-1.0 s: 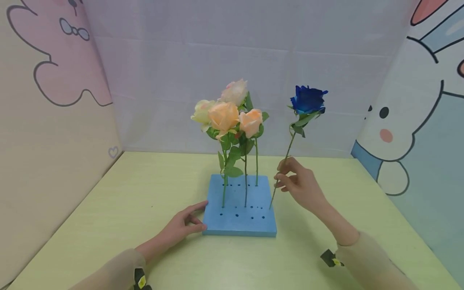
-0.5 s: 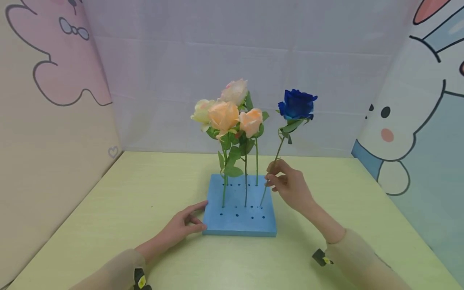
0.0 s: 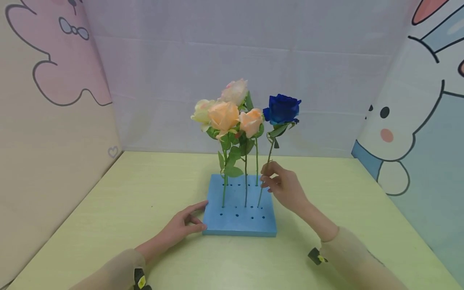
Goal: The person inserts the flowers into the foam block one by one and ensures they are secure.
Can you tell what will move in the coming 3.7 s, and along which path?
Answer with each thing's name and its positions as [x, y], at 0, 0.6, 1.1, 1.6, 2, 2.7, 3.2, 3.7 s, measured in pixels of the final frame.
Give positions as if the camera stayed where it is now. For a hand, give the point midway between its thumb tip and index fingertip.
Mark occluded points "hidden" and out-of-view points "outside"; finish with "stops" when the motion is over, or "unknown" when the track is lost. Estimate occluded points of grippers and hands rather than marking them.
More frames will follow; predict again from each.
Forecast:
right hand: [261, 176] [257, 177] [257, 178] [257, 181] [257, 185] stops

